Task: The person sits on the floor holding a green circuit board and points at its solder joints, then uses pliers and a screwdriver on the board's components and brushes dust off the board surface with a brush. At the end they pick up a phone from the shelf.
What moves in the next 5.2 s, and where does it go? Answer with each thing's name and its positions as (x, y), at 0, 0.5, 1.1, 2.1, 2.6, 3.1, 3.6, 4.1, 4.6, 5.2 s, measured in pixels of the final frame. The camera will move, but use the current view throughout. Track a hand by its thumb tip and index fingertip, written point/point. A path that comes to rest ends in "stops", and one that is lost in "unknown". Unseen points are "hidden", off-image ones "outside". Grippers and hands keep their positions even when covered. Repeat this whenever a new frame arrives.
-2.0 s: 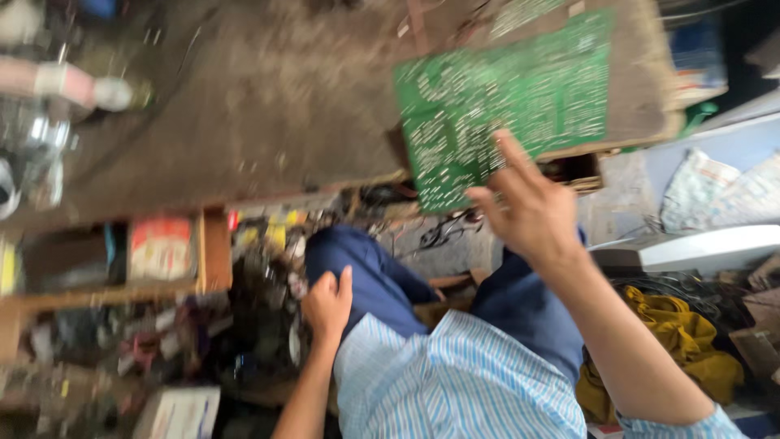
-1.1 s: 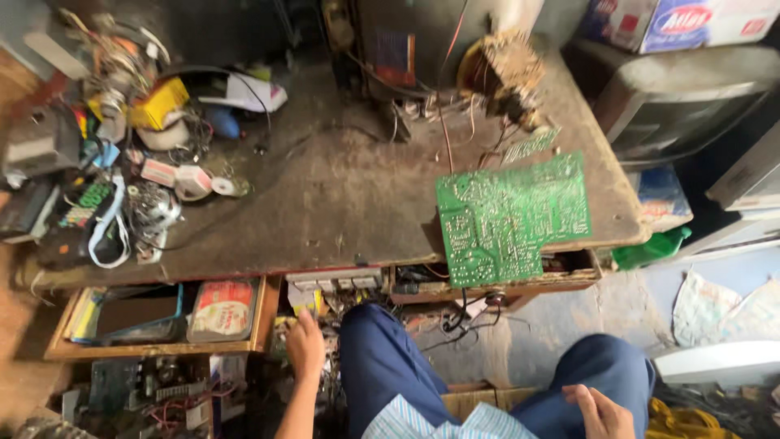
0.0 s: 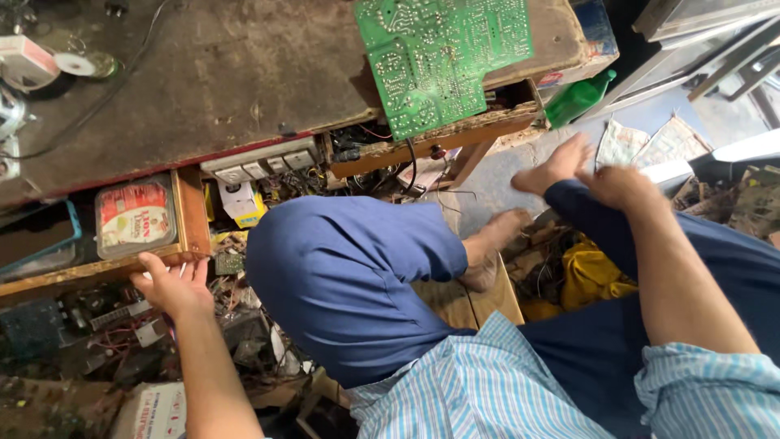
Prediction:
large green circuit board: (441, 51) (441, 51) (441, 51) (412, 101) (394, 107) (393, 105) (391, 106) (397, 111) (411, 108) (408, 104)
left hand: (135, 249)/(131, 255) (133, 261)/(132, 263) (370, 139)/(360, 123) (336, 138)/(336, 119) (315, 145)/(314, 130) (316, 140)/(311, 119) (319, 132)/(317, 111) (313, 139)/(310, 132) (336, 125)/(332, 113) (340, 123)/(342, 97)
right hand: (571, 168)/(597, 175) (433, 266)/(464, 259) (548, 68)/(545, 60) (490, 134)/(491, 113) (486, 81)/(477, 78) (474, 90)/(470, 73) (471, 95)/(467, 72) (484, 105)/(486, 78) (471, 147)/(485, 125) (471, 149)/(484, 123)

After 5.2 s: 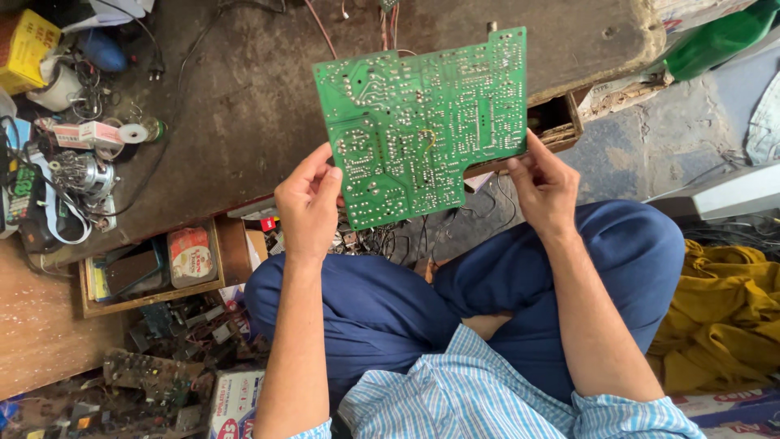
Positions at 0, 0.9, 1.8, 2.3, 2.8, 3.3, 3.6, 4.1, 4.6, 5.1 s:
large green circuit board: (423, 124) (405, 122) (407, 120) (389, 134) (387, 133) (386, 134) (386, 136) (385, 125) stops
left hand: (337, 168)/(338, 138) (326, 175)/(321, 141) (318, 172)/(316, 142) (324, 168)/(315, 136) (317, 176)/(308, 149) (314, 172)/(308, 145) (319, 168)/(311, 138) (299, 158)/(295, 135) (299, 159)/(297, 137) (303, 165)/(297, 138)
right hand: (512, 160)/(528, 127) (490, 181)/(516, 124) (497, 193)/(522, 132) (479, 193)/(496, 134) (478, 196)/(495, 134) (476, 194)/(493, 135) (479, 182)/(491, 137) stops

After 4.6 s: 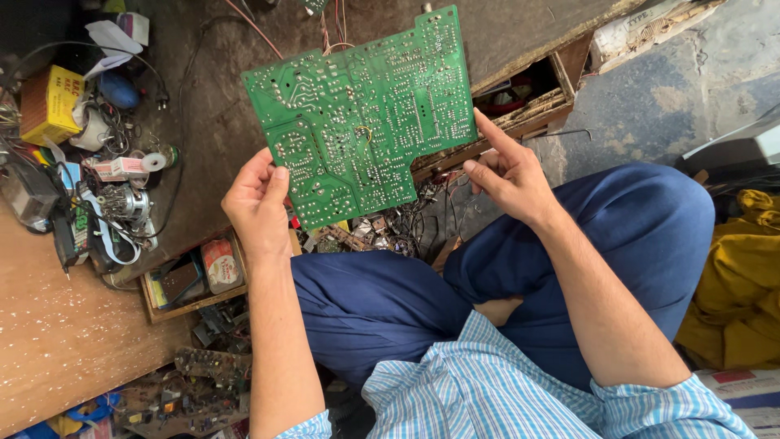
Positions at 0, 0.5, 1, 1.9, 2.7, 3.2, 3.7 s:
large green circuit board: (363, 116) (361, 122) (358, 126) (361, 129) (404, 70) (424, 73) (424, 73)
black taped power cord: hidden hidden hidden hidden (387, 195) (387, 195) (438, 197)
left hand: (284, 166)/(280, 145) (281, 174)/(273, 149) (280, 178)/(272, 150) (284, 189)/(274, 166) (323, 103)/(317, 83) (365, 217)/(361, 202) (456, 206)/(465, 207)
right hand: (468, 167)/(476, 109) (471, 163)/(480, 107) (471, 162)/(479, 106) (436, 170)/(433, 114) (502, 52)/outside (465, 186)/(469, 174) (489, 235)/(492, 194)

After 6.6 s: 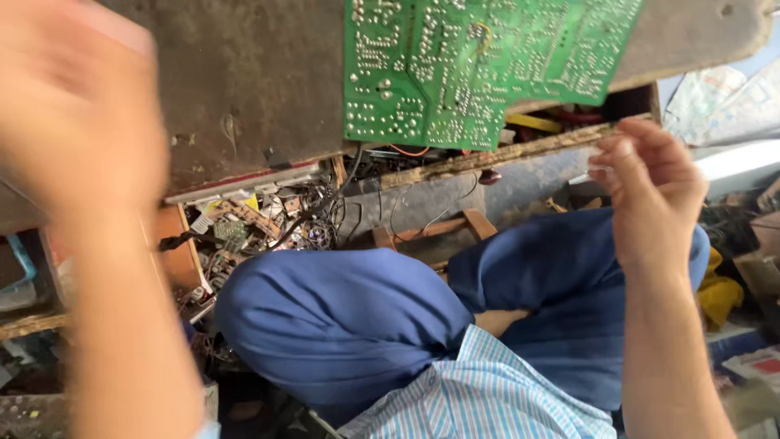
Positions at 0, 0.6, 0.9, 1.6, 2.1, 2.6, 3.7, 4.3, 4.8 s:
large green circuit board: (475, 55) (497, 57) (485, 78) stops
black taped power cord: (232, 249) (207, 240) stops
thin black cable with plug: hidden hidden hidden hidden hidden (442, 216) (438, 223) (444, 193) (420, 230)
left hand: (108, 18)/outside (385, 160)/(379, 146) (465, 87)/(465, 68) (487, 50)/(492, 49) (458, 196)/(466, 188) (453, 277)/(454, 263) (397, 208)/(394, 196) (387, 247)/(393, 216) (426, 243)/(405, 224)
right hand: (623, 142)/(625, 124) (641, 63)/(651, 25) (522, 105)/(547, 69) (535, 113)/(549, 90) (493, 112)/(495, 108) (447, 156)/(442, 171) (666, 275)/(648, 276) (671, 201)/(665, 207) (492, 148)/(487, 151)

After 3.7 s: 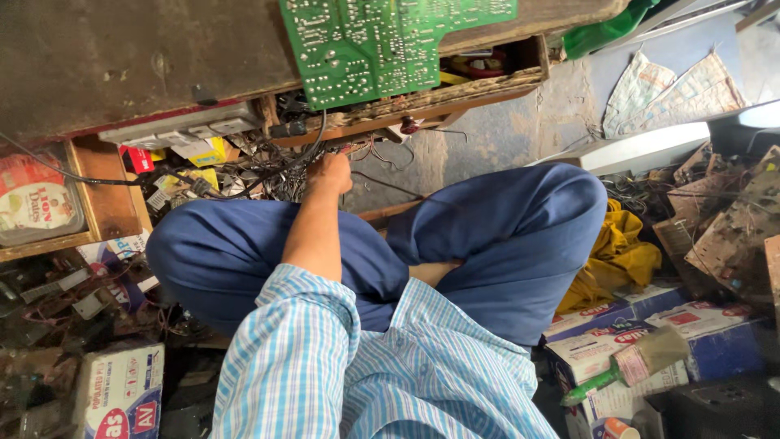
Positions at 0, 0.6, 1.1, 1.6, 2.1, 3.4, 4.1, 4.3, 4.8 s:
thin black cable with plug: (378, 183) (380, 151) (358, 187) (290, 162) (244, 144) (231, 139) (157, 173) (156, 168) (152, 155)
left hand: (347, 178)/(345, 167) (329, 204)/(336, 177) (363, 197)/(344, 180) (289, 161)/(294, 166) (228, 142)/(229, 142) (222, 131)/(195, 130) (130, 165)/(137, 160) (123, 159)/(133, 154) (120, 132)/(139, 135)
right hand: (566, 213)/(553, 216) (580, 157)/(575, 164) (423, 110)/(419, 114) (398, 69)/(399, 62) (382, 113)/(389, 102) (378, 139)/(384, 128) (361, 142)/(366, 132) (365, 141)/(371, 133) (374, 144)/(379, 133)

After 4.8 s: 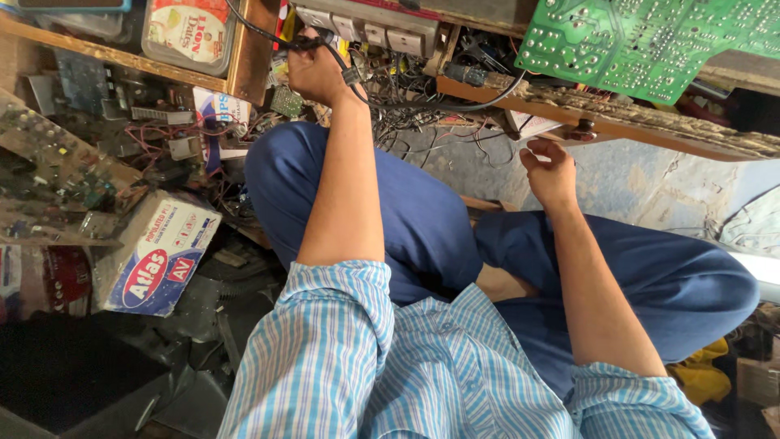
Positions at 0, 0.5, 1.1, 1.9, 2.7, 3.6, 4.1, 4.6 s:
left hand: (296, 4)/(308, 15) (368, 63)/(322, 30) (459, 161)/(447, 142) outside outside (652, 16)/outside outside outside
right hand: (513, 137)/(522, 129) (510, 144)/(520, 134) (552, 185)/(557, 166) outside (621, 82)/(671, 38) (606, 89)/(651, 42) (775, 67)/outside outside

